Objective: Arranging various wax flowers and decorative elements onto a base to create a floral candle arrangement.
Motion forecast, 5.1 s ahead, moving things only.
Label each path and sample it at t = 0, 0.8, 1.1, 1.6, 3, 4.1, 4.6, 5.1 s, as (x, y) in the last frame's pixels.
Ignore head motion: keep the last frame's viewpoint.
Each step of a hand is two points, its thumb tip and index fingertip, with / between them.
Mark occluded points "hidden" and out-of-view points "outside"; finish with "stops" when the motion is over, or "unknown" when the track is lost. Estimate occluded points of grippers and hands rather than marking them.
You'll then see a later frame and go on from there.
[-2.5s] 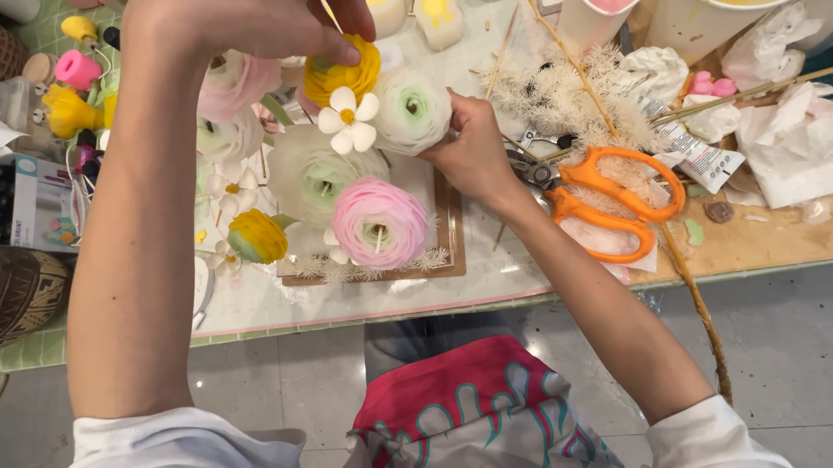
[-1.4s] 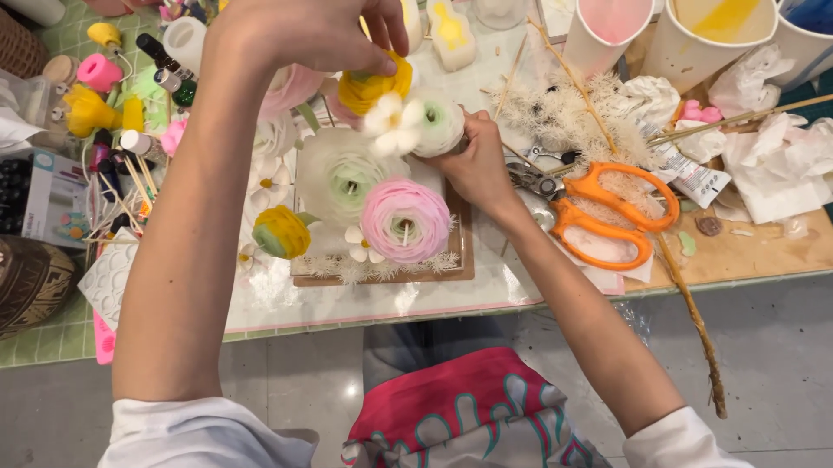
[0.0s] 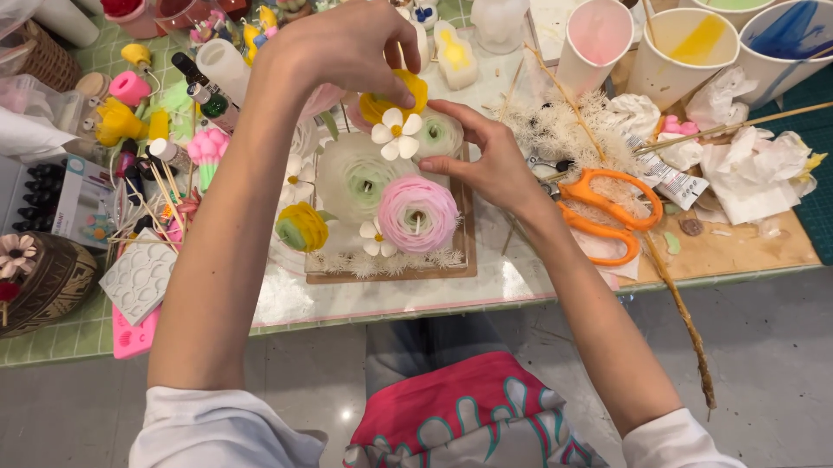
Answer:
white and pale green wax ranunculus: (437, 135) (444, 151) (451, 139) (456, 141) (437, 147) (441, 144) (447, 136) (457, 125)
large yellow wax ranunculus: (393, 99) (401, 109) (409, 100) (415, 102) (405, 119) (365, 117) stops
left hand: (408, 103)/(407, 70) (416, 79)/(414, 49) (422, 106)/(426, 68) (414, 98)/(426, 78) (414, 114)/(386, 103) (380, 63)/(366, 31) (311, 51)/(305, 23) (343, 45)/(335, 20)
right hand: (422, 170)/(428, 101) (441, 151)/(435, 107) (447, 146)/(442, 111) (451, 150)/(446, 111) (429, 176)/(428, 116) (452, 178)/(443, 137) (451, 172)/(444, 137) (454, 160)/(456, 149)

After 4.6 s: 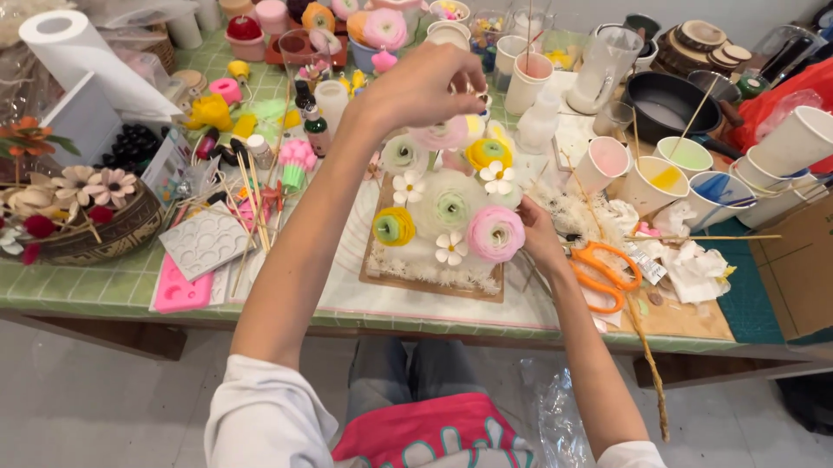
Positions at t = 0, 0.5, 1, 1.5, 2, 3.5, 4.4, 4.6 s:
white and pale green wax ranunculus: (502, 195) (502, 193) (507, 189) (502, 192) (510, 194) (569, 267) (551, 291) (555, 290)
orange-handled scissors: (595, 270) (595, 270) (595, 270) (595, 270) (595, 270) (603, 243) (632, 340) (629, 339)
large yellow wax ranunculus: (489, 155) (489, 155) (489, 155) (485, 154) (484, 151) (508, 168) stops
left hand: (479, 103)/(476, 88) (487, 108)/(484, 93) (514, 156)/(514, 136) (500, 170)/(505, 156) (494, 166)/(503, 152) (564, 261)/(550, 229) (570, 303)/(530, 274) (574, 304)/(534, 272)
right hand: (499, 222)/(498, 196) (493, 218)/(495, 211) (493, 214)/(491, 207) (492, 212)/(491, 204) (494, 210)/(495, 201) (589, 284)/(586, 240) (602, 364)/(606, 302) (599, 361)/(604, 298)

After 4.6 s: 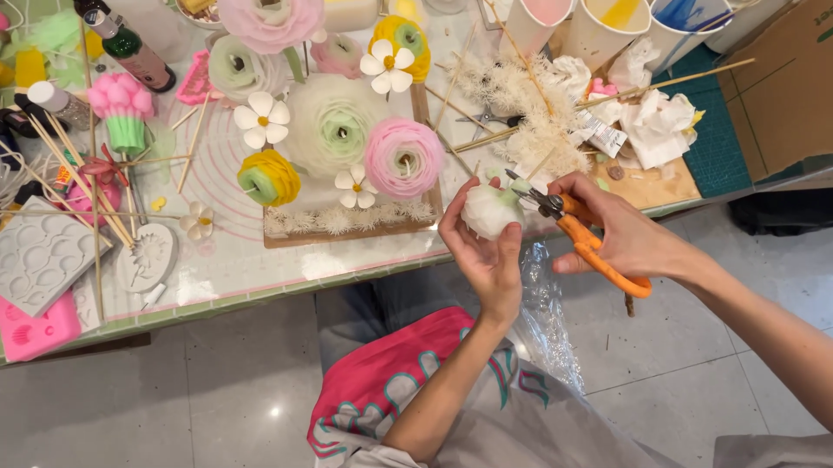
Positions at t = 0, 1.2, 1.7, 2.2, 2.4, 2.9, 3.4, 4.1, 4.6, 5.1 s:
white and pale green wax ranunculus: (492, 211) (511, 217) (520, 221) (529, 214) (526, 211) (506, 208) (473, 210) (497, 211) (509, 216) (510, 222)
orange-handled scissors: (583, 238) (604, 240) (610, 244) (629, 240) (623, 238) (619, 220) (606, 144) (616, 147) stops
left hand: (517, 224)/(464, 192) (547, 230)/(501, 212) (531, 235)/(527, 227) (543, 237)/(555, 232) (537, 237)/(551, 231) (521, 233)/(536, 228) (502, 241)/(453, 187) (525, 240)/(481, 184) (537, 242)/(497, 185) (530, 236)/(501, 186)
right hand: (553, 275)/(551, 197) (574, 260)/(561, 221) (576, 263)/(589, 244) (585, 236)/(600, 252) (589, 219)/(595, 253) (596, 177)/(589, 228) (551, 177)/(600, 114) (594, 209)/(565, 176) (569, 222)/(558, 202) (579, 224)/(561, 206)

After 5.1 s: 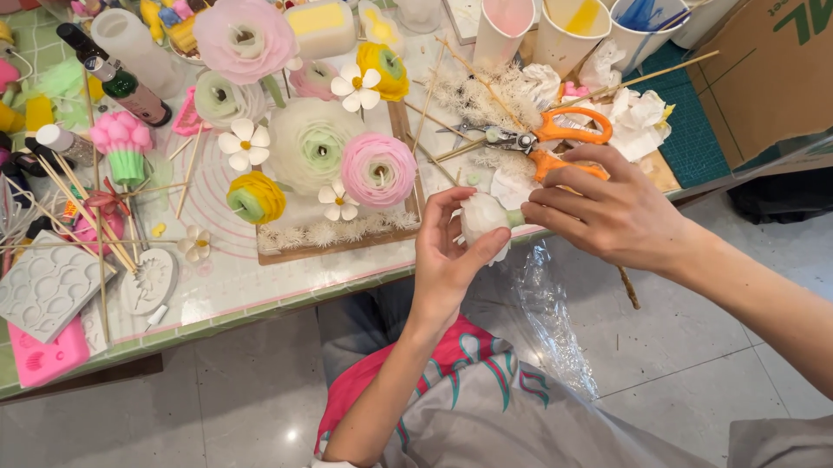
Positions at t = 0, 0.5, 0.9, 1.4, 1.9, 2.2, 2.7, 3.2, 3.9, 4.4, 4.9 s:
white and pale green wax ranunculus: (485, 225) (503, 237) (526, 267) (513, 267) (511, 261) (500, 253) (524, 259) (548, 290) (522, 256) (514, 245) (513, 253)
left hand: (505, 237)/(475, 192) (530, 259)/(495, 207) (549, 294)/(526, 246) (539, 295)/(508, 243) (508, 263)/(496, 224) (499, 256)/(484, 217) (505, 253)/(516, 221) (519, 266)/(572, 256) (548, 282)/(510, 227) (550, 264)/(504, 220) (548, 268)/(500, 234)
right hand: (550, 222)/(532, 206) (549, 234)/(548, 227) (563, 261)/(560, 252) (555, 274)/(558, 263) (578, 242)/(563, 245) (588, 215)/(591, 212) (566, 235)/(566, 228) (590, 275)/(583, 282) (586, 151)/(582, 159) (586, 109)/(589, 97) (589, 125)/(601, 120)

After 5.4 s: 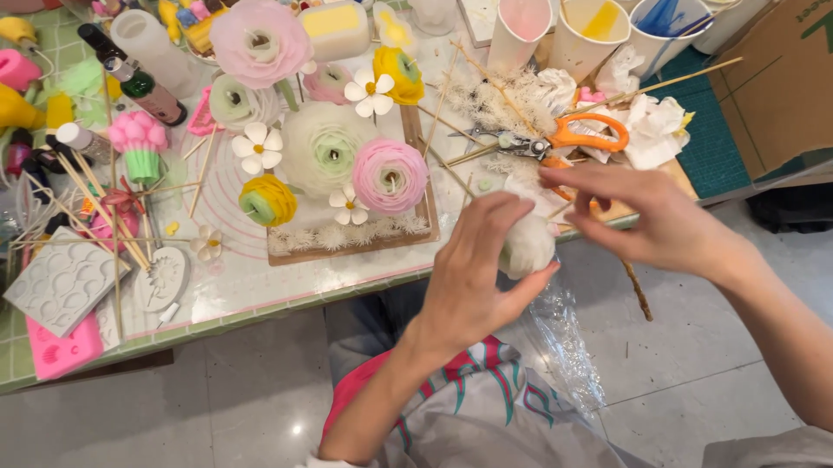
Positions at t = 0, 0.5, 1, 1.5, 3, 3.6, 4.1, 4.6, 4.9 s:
white and pale green wax ranunculus: (526, 244) (521, 89) (491, 50) (439, 52) (404, 70) (396, 74) (396, 94) stops
large yellow wax ranunculus: (398, 75) (398, 75) (393, 62) (361, 46) (354, 46) (351, 54) (361, 67) stops
left hand: (549, 267)/(527, 201) (514, 77)/(499, 23) (406, 99)/(404, 78) (377, 83)/(386, 76) (351, 70)/(377, 45) (359, 73)/(377, 46) (385, 79)/(379, 46) stops
right hand: (579, 209)/(558, 161) (494, 134)/(529, 66) (473, 98)/(487, 51) (426, 98)/(429, 52) (387, 129)/(391, 65) (389, 127)/(384, 65) (392, 139)/(389, 82) (404, 116)/(392, 79) (400, 132)/(389, 82)

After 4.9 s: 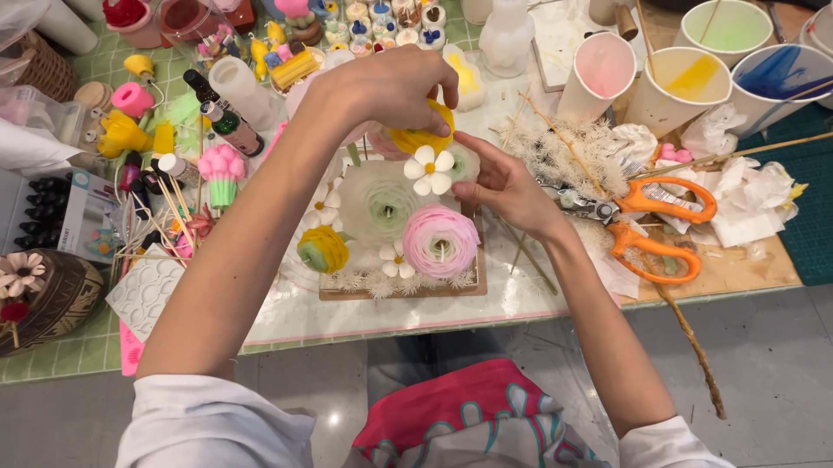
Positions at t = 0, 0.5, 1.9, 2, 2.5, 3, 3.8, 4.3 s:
left hand: (441, 135)/(448, 102) (440, 122)/(442, 97) (271, 296)/(268, 268) (275, 296)/(272, 268) (284, 296)/(282, 269) (266, 294)/(262, 273) (286, 298)/(284, 278) (289, 299)/(289, 280)
right hand: (457, 187)/(451, 134) (463, 171)/(455, 129) (446, 137)/(432, 88) (452, 141)/(430, 85) (451, 145)/(429, 74) (485, 105)/(460, 102) (479, 142)/(465, 130) (487, 162)/(481, 127)

